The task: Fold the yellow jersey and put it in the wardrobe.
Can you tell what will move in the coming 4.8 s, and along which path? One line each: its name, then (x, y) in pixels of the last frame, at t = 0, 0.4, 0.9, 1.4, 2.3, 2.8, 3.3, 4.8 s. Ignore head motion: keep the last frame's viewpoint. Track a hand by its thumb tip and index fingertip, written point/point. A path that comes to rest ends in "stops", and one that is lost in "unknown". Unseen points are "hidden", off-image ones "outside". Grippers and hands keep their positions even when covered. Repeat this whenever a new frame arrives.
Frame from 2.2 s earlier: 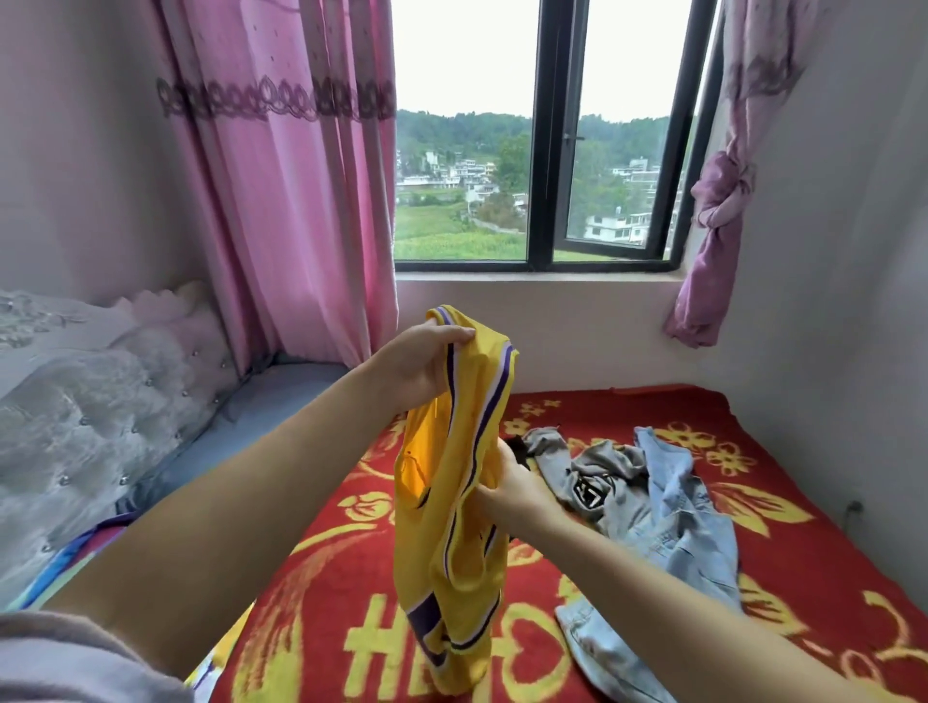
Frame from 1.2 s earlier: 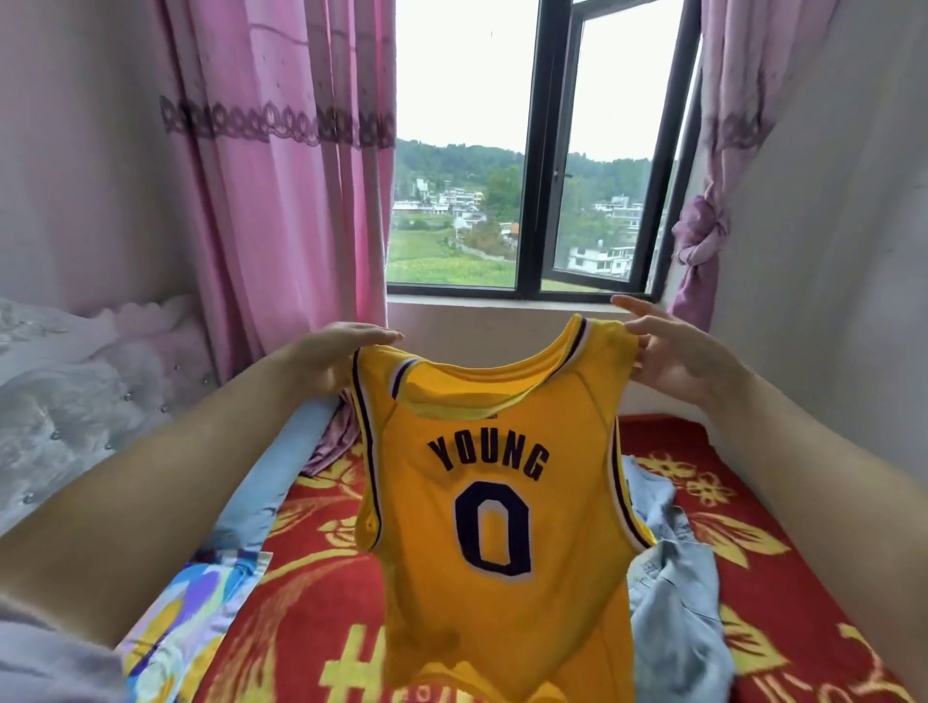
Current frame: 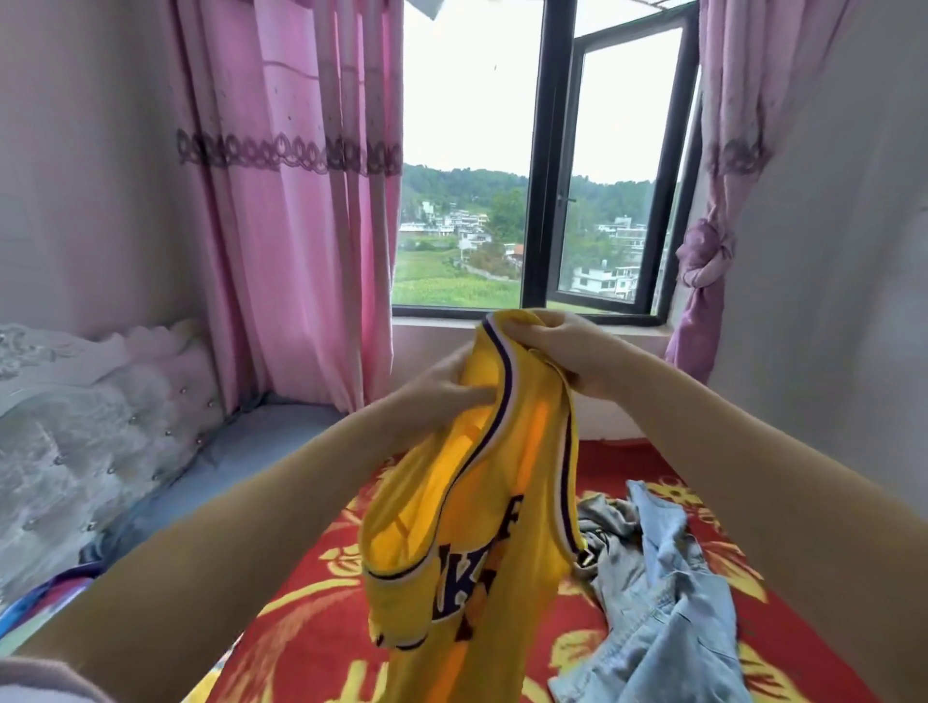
yellow basketball jersey: (471, 529) (544, 537) (508, 546) (467, 584) (474, 543) (387, 452) (381, 631) outside
left hand: (508, 397)/(511, 362) (414, 434)/(417, 444) (409, 369)/(409, 390) (473, 355)/(496, 378) (457, 382)/(451, 379) (385, 289)/(369, 294) outside outside
right hand: (494, 323)/(485, 332) (602, 309)/(593, 312) (628, 357)/(622, 366) (462, 375)/(453, 381) (514, 383)/(497, 389) (455, 306)/(434, 312) (458, 685)/(442, 701) outside

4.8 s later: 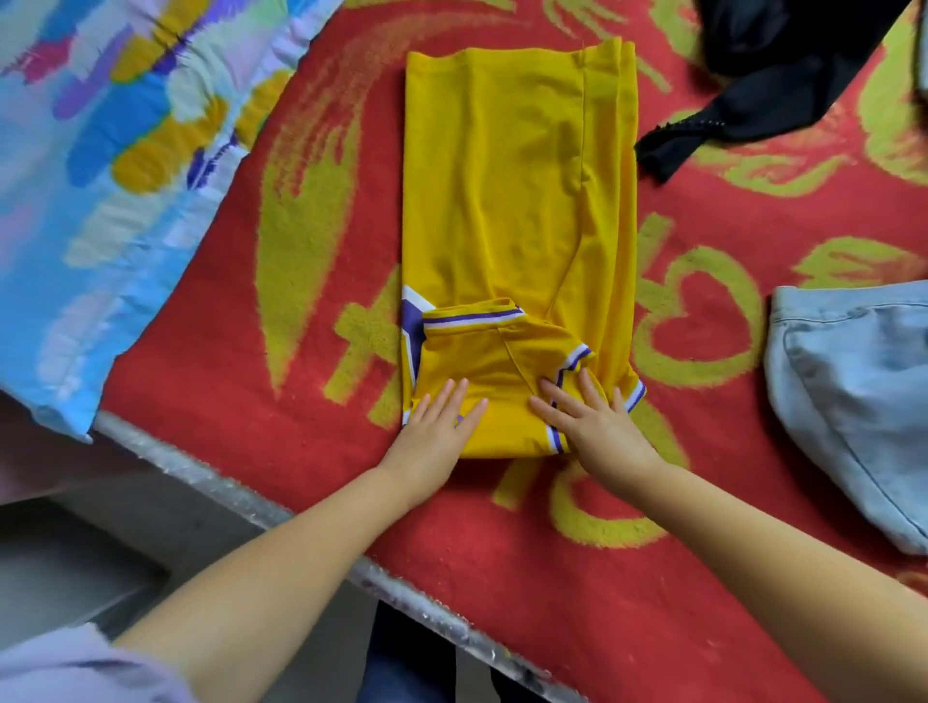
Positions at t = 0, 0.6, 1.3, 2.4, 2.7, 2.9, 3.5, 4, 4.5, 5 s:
yellow basketball jersey: (519, 261) (519, 310) (516, 304) (516, 259) (469, 258) (335, 276) outside outside outside outside
left hand: (438, 432)/(484, 387) (426, 282)/(425, 265) (423, 404)/(488, 368) (451, 304)/(498, 255) (359, 267)/(433, 193) (147, 358)/(225, 231) unknown
right hand: (583, 435)/(528, 390) (594, 290)/(602, 261) (584, 398)/(523, 364) (574, 308)/(531, 250) (557, 273)/(484, 183) (413, 287)/(284, 203) unknown

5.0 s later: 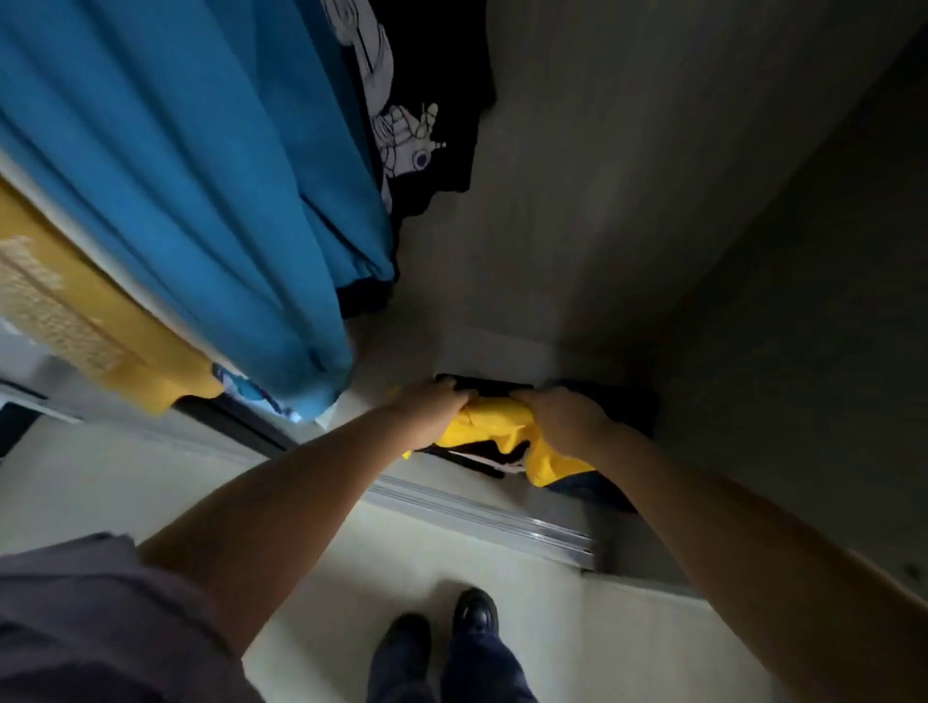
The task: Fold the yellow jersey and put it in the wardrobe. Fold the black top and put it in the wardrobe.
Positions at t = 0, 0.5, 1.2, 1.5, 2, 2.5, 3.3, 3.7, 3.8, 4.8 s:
yellow basketball jersey: (496, 428) (487, 403) (489, 399) (503, 417) (503, 417) (503, 417) hidden hidden hidden hidden
left hand: (442, 407)/(473, 385) (451, 411)/(476, 388) (460, 414)/(480, 381) (503, 331)/(510, 315) (530, 269)/(536, 264) (742, 459)/(714, 455) unknown
right hand: (534, 413)/(508, 384) (507, 436)/(495, 404) (489, 415)/(501, 389) (528, 339)/(535, 329) (582, 295)/(596, 290) (775, 568)/(812, 565) unknown

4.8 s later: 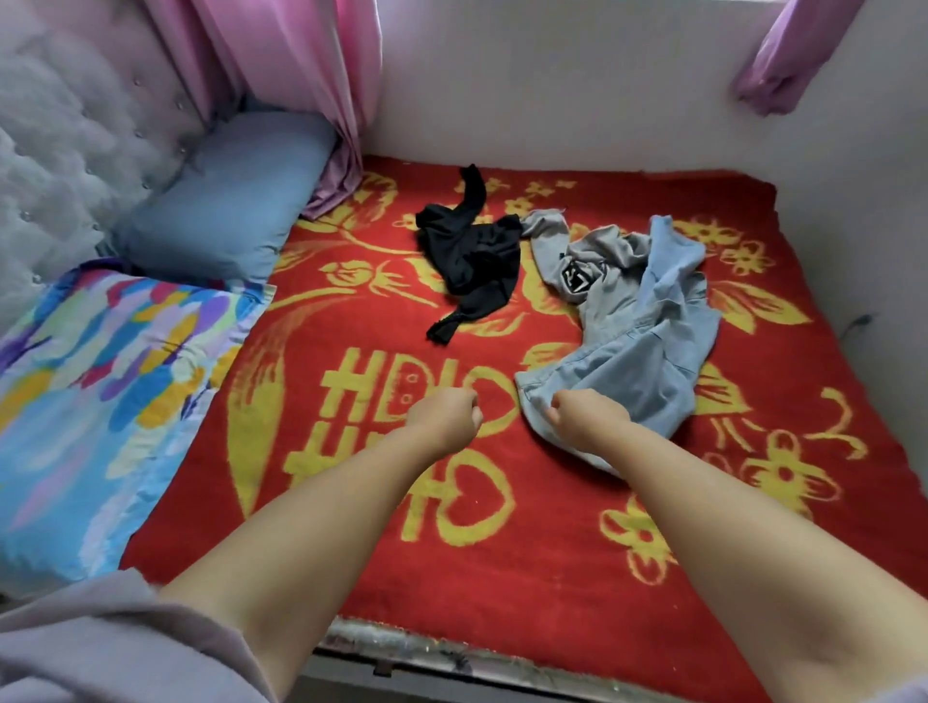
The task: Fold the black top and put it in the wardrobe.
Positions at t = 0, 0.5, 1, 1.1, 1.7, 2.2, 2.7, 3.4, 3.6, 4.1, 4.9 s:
black long-sleeved top: (471, 258) (471, 258) (471, 258) (471, 258) (451, 284) (443, 278) (428, 267) (377, 217) (367, 218) (450, 250) (364, 276)
left hand: (470, 402)/(468, 411) (449, 385)/(453, 379) (465, 341)/(464, 312) (470, 327)/(473, 298) (450, 382)/(447, 378) (456, 395)/(452, 398) (459, 298)/(459, 286) (357, 155)/(335, 176) (351, 187)/(356, 194) (485, 132)/(500, 33) (455, 42)/(460, 74)
right hand: (544, 396)/(556, 412) (483, 400)/(485, 393) (474, 404)/(477, 389) (474, 406)/(478, 390) (470, 406)/(473, 389) (479, 321)/(475, 323) (467, 56)/(452, 48) outside outside outside (433, 125)/(438, 92)

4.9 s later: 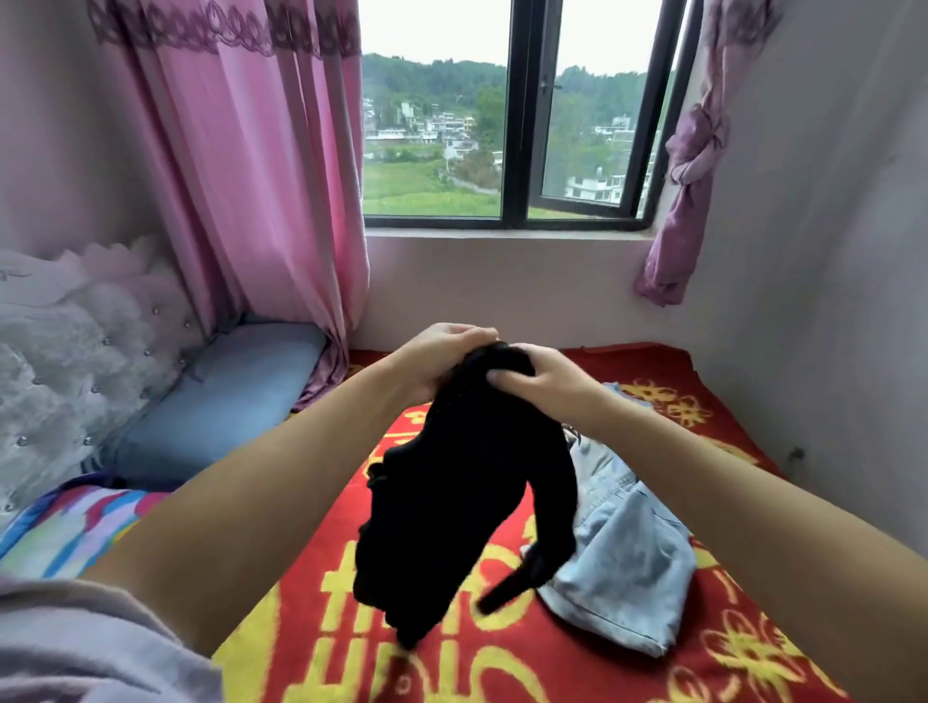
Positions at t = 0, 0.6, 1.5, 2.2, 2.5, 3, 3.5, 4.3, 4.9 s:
black long-sleeved top: (450, 486) (505, 533) (487, 477) (471, 445) (460, 488) (463, 479) (414, 487) (364, 515) (378, 606)
left hand: (501, 336)/(506, 352) (519, 387)/(528, 400) (398, 412)/(411, 399) (398, 322)/(405, 336) (457, 327)/(461, 332) (466, 371)/(471, 367) (381, 358)/(378, 353) (310, 557)/(336, 553) (358, 672)/(347, 667)
right hand: (489, 380)/(485, 357) (493, 434)/(485, 413) (545, 355)/(547, 373) (558, 305)/(553, 328) (451, 315)/(451, 340) (490, 365)/(465, 342) (485, 421)/(481, 422) (412, 582)/(410, 562) (417, 598)/(407, 607)

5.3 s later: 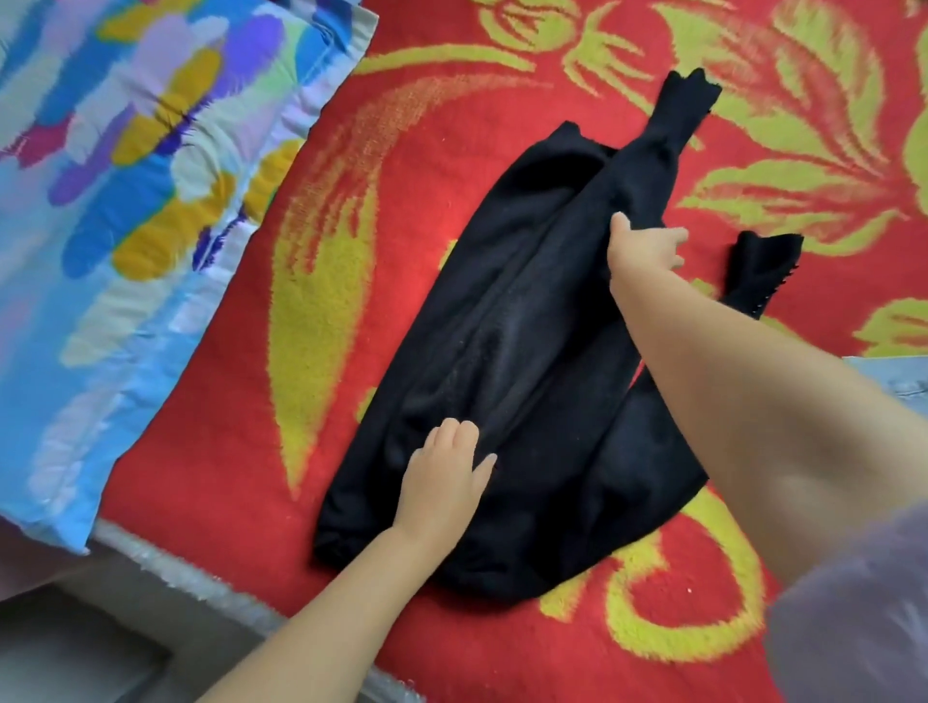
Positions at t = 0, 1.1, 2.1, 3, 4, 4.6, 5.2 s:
black long-sleeved top: (515, 370) (521, 385) (515, 370) (520, 380) (512, 367) (522, 362) (543, 401)
left hand: (491, 451)/(474, 446) (573, 585)/(607, 525) (602, 426)/(597, 356) (609, 516)/(634, 470) (488, 456)/(490, 473) (399, 474)/(381, 422) (421, 448)/(429, 450)
right hand: (613, 216)/(654, 238) (811, 367)/(858, 361) (674, 197)/(676, 205) (858, 338)/(869, 336) (740, 294)/(746, 277) (488, 657)/(482, 526) (571, 566)/(538, 530)

